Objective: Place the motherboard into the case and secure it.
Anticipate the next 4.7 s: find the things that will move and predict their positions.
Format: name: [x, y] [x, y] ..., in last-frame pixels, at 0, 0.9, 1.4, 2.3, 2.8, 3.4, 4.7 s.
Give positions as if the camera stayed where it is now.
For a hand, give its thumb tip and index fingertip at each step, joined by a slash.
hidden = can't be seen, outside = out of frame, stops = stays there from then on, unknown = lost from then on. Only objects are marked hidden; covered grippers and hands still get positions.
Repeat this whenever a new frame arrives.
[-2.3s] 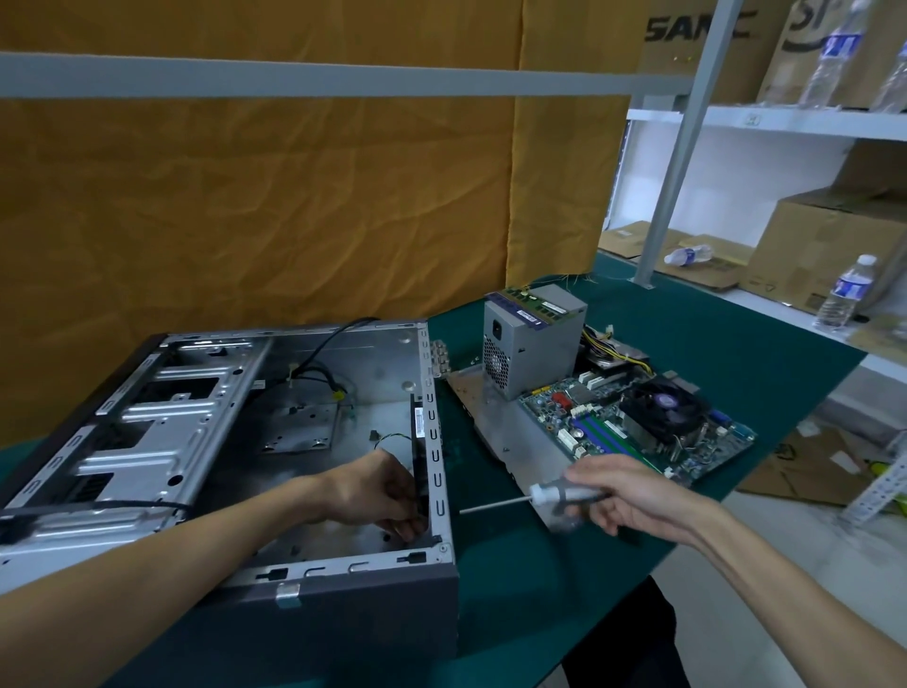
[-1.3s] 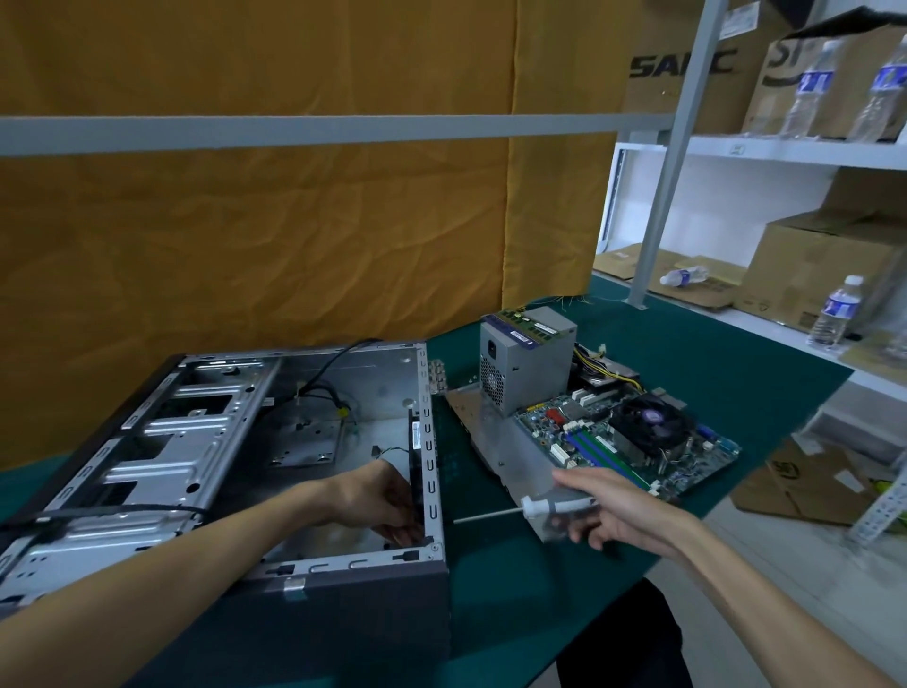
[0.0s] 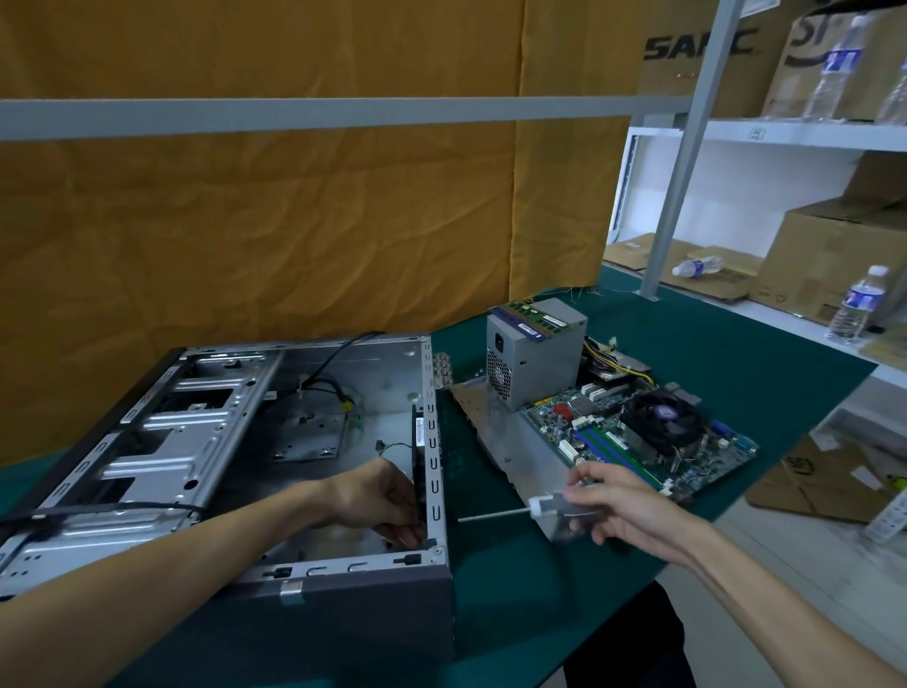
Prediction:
right hand: [553, 496]/[565, 488] [558, 493]/[559, 505] [561, 493]/[563, 498] [559, 490]/[556, 497] [557, 515]/[556, 500] [553, 485]/[559, 513] [543, 500]/[546, 509]

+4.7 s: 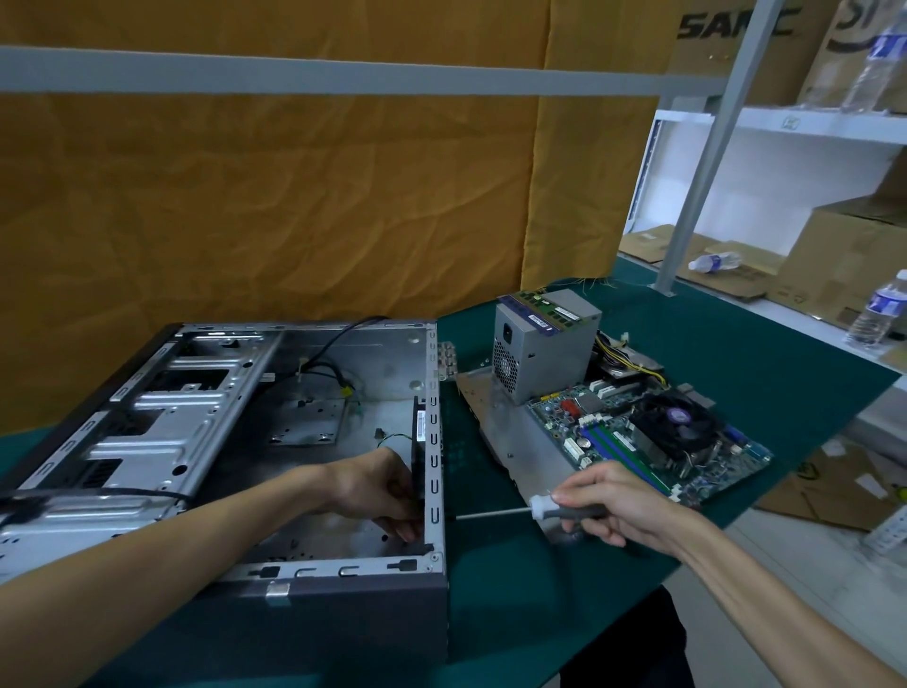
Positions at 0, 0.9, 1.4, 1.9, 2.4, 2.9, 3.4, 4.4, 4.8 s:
grey and white screwdriver: [543, 508] [568, 410] [428, 380] [559, 460] [560, 469] [561, 478] stops
open metal computer case: [252, 475] [250, 475] [232, 517] [255, 515] [270, 474] [310, 474] [310, 486] [273, 503] [271, 503]
left hand: [416, 519]/[418, 520] [411, 397]/[420, 418] [444, 493]/[415, 466] [442, 445]/[416, 432] [413, 441]/[390, 437] [418, 464]/[402, 427] [377, 581]/[335, 579] [350, 607]/[341, 567] [356, 596]/[340, 563]
right hand: [546, 502]/[548, 511] [566, 431]/[554, 440] [421, 391]/[429, 398] [552, 464]/[564, 443] [524, 448]/[517, 447] [472, 484]/[473, 488] [426, 569]/[427, 567] [364, 608]/[377, 582] [364, 595]/[382, 580]

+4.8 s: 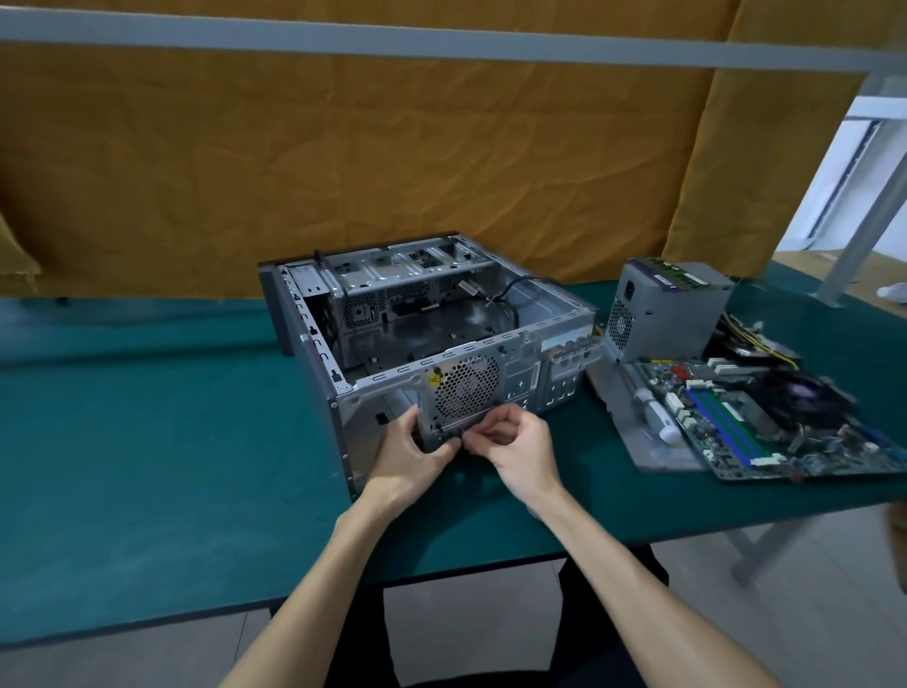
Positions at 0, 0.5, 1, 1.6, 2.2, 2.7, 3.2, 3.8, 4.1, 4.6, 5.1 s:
grey and white screwdriver: [649, 404] [649, 404] [649, 404] [649, 404] [649, 404] [649, 404] [645, 398] [534, 496] stops
right hand: [466, 441]/[482, 433] [464, 440]/[465, 432] [468, 438]/[465, 434] [463, 437]/[469, 434] [464, 436]/[465, 433] [562, 407]/[559, 405] [653, 414]/[667, 414] [528, 503]/[554, 514] stops

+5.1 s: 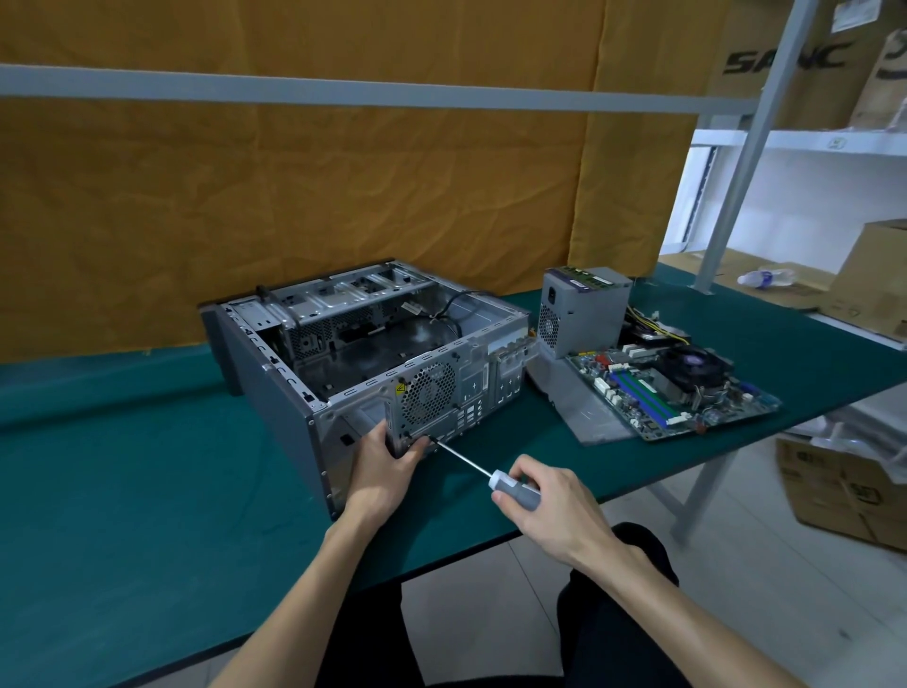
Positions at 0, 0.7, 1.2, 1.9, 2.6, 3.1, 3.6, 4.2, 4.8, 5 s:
grey and white screwdriver: [500, 481] [484, 484] [487, 482] [486, 485] [492, 495] [491, 498] [494, 492] [488, 498] [488, 504] [484, 511]
open metal computer case: [366, 367] [366, 367] [366, 367] [364, 367] [381, 372] stops
left hand: [426, 437]/[419, 426] [426, 436]/[419, 430] [426, 437]/[419, 431] [434, 442]/[423, 426] [440, 451]/[427, 429] [435, 450]/[423, 429] [431, 446]/[411, 444] [429, 445]/[410, 451] [429, 445]/[410, 448] [430, 446]/[413, 445]
right hand: [495, 490]/[519, 491] [476, 481]/[492, 486] [480, 479]/[490, 492] [484, 473]/[487, 504] [474, 504]/[500, 497] [487, 484]/[489, 511] [487, 492]/[506, 498] [474, 504]/[498, 497] [468, 505]/[491, 512] [470, 492]/[478, 524]

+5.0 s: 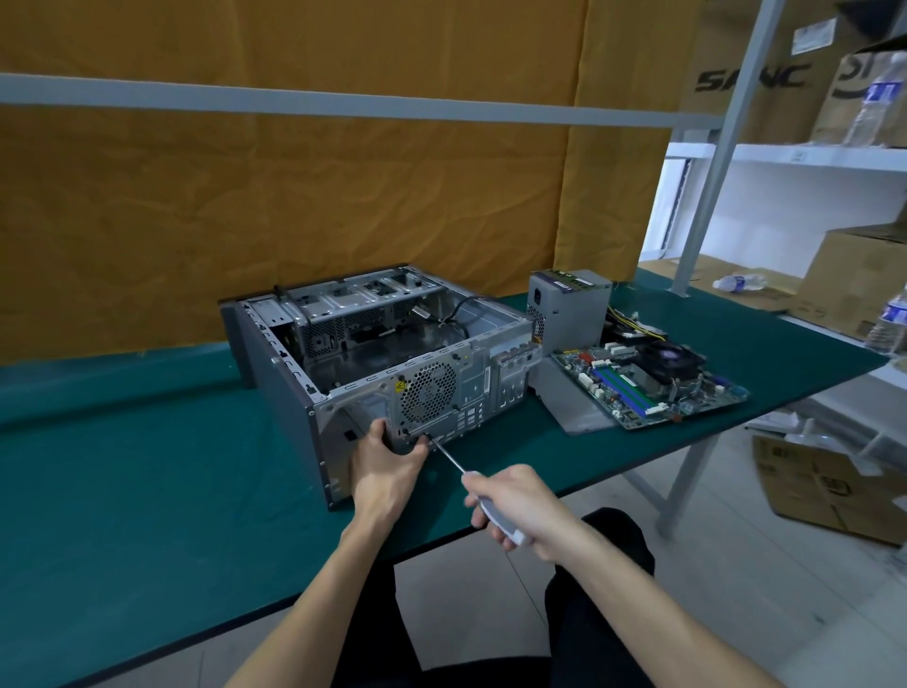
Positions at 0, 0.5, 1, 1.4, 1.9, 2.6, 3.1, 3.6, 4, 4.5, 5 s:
grey and white screwdriver: [478, 489] [479, 477] [481, 477] [481, 480] [475, 481] [480, 477] [480, 479] [462, 488] [461, 490] [451, 490] [484, 482]
right hand: [464, 475]/[472, 506] [469, 475]/[484, 497] [468, 486]/[489, 479] [469, 488]/[489, 490] [464, 478]/[475, 494] [465, 476]/[487, 483] [460, 468]/[458, 468] [444, 487]/[440, 468] [443, 489]/[441, 468] [438, 490]/[447, 491] [470, 481]/[464, 462]

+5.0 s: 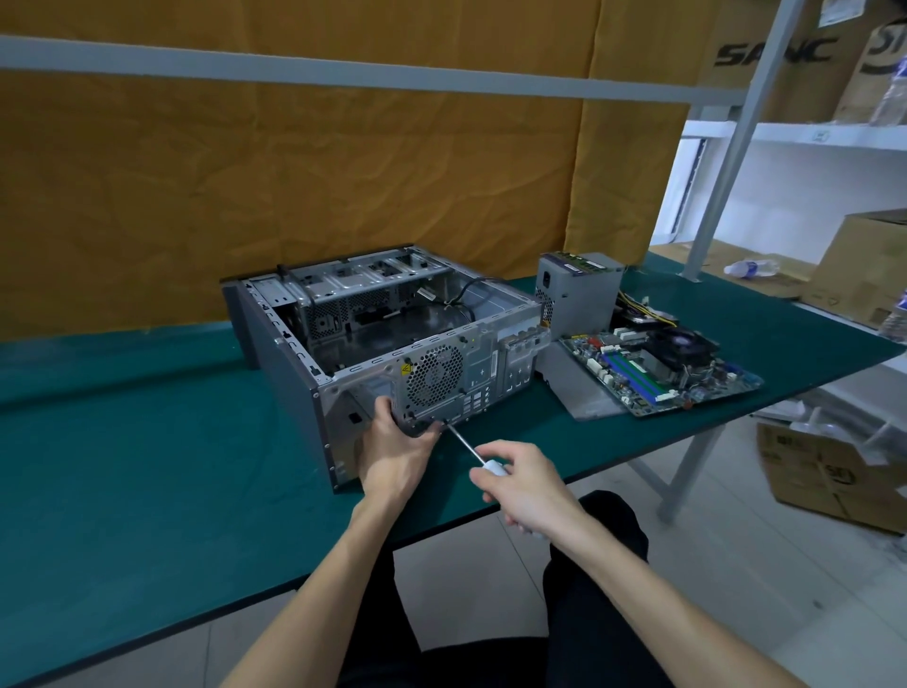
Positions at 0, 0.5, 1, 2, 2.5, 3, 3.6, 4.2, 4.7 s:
grey and white screwdriver: [492, 468] [485, 468] [483, 471] [480, 464] [577, 383] [594, 398] [594, 398] hidden hidden
open metal computer case: [384, 348] [384, 348] [384, 348] [384, 348] [394, 343] [395, 342] [413, 363] [416, 376] [420, 370]
left hand: [437, 418]/[403, 413] [437, 417]/[405, 410] [436, 419]/[406, 411] [440, 421]/[405, 419] [438, 371]/[442, 366] [453, 338]/[439, 330] [457, 345]/[443, 371] [426, 402]/[436, 412] [467, 298]/[473, 279]
right hand: [477, 467]/[471, 447] [467, 470]/[464, 445] [466, 472]/[464, 451] [479, 466]/[468, 448] [583, 403]/[581, 385] [503, 297]/[499, 298] [520, 325]/[518, 280] [509, 321]/[519, 293] [522, 301]/[520, 285]

